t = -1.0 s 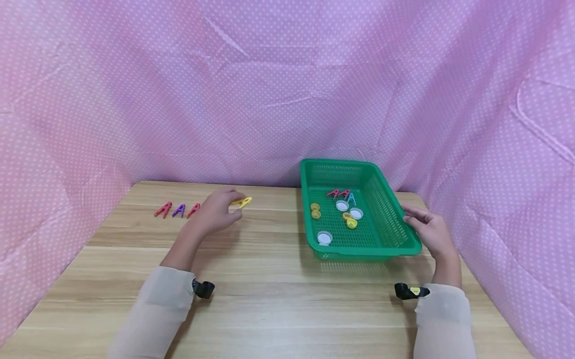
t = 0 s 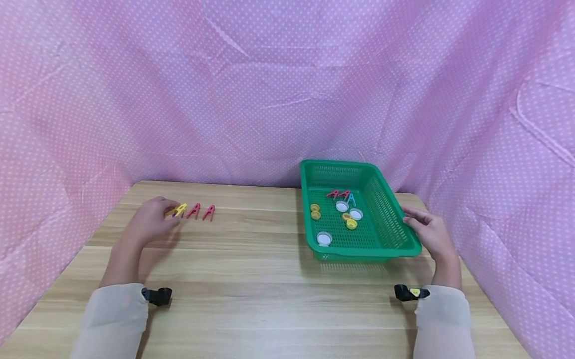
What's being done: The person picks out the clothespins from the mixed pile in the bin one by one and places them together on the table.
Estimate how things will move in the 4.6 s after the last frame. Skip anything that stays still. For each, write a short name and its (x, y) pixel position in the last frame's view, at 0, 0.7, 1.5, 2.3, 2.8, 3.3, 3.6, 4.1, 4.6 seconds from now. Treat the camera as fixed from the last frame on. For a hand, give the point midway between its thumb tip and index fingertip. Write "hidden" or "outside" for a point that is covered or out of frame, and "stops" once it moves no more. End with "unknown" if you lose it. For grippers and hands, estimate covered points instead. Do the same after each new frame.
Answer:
yellow clothespin: (179, 210) (157, 221) (152, 225) (151, 226) stops
left hand: (174, 214) (151, 226) (147, 231) (145, 231) (155, 216) (191, 204) (211, 197) (238, 190) (266, 183)

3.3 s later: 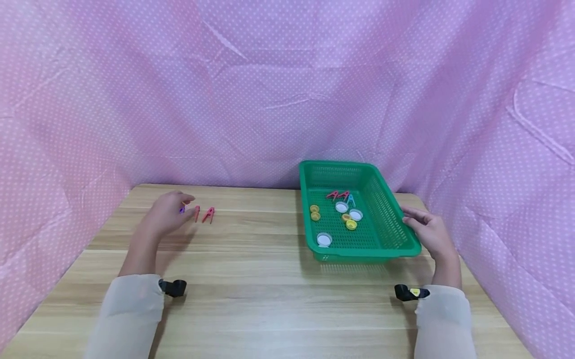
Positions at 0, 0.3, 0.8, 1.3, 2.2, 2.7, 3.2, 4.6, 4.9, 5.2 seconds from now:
left hand: (190, 206) (210, 199) (237, 192) (265, 184) (309, 188) (328, 190) (346, 194) (353, 215) stops

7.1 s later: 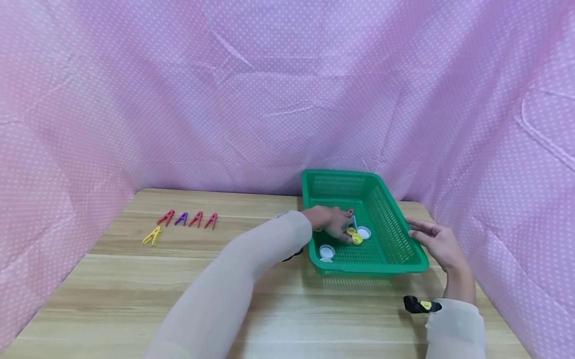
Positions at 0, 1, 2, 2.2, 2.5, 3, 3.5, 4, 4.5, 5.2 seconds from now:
red clothespin: hidden hidden (336, 229) (336, 229) (339, 225) (343, 220) (343, 216) (331, 211) (307, 211) (259, 215)
left hand: (354, 232) (343, 242) (332, 235) (331, 233) (332, 230) (335, 223) (337, 223) (328, 216) (303, 216) (254, 219)

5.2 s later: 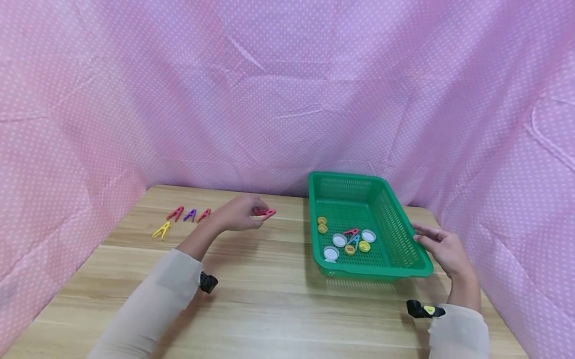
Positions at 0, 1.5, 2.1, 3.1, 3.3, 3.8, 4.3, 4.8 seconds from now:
red clothespin: (267, 214) (188, 217) (184, 227) (183, 230) stops
left hand: (261, 218) (184, 222) (178, 235) (180, 236) (180, 237) (180, 236) (191, 224) (218, 218)

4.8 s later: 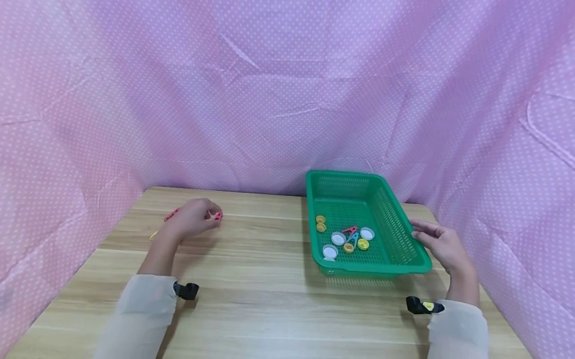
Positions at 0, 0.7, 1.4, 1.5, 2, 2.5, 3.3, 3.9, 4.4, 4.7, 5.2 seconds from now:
left hand: (215, 219) (262, 210) (307, 211) (313, 211) (341, 220) (348, 236) (352, 238) (355, 239) (353, 238) (351, 239) (353, 234)

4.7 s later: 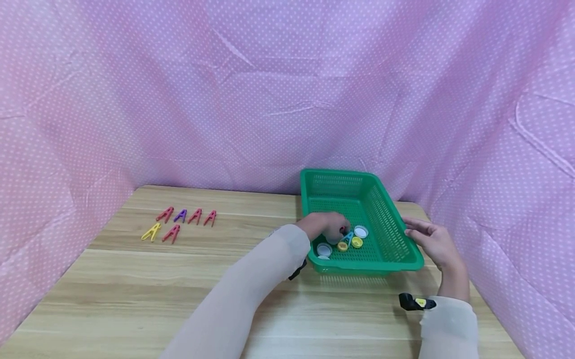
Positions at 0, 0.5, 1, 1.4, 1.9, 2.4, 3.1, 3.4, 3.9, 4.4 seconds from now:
red clothespin: (344, 229) (346, 224) (352, 218) (351, 213) (353, 209) (337, 204) (296, 201) (279, 201) (251, 200) (228, 199)
left hand: (345, 237) (347, 232) (357, 224) (354, 216) (352, 213) (335, 208) (293, 205) (275, 204) (246, 203) (225, 202)

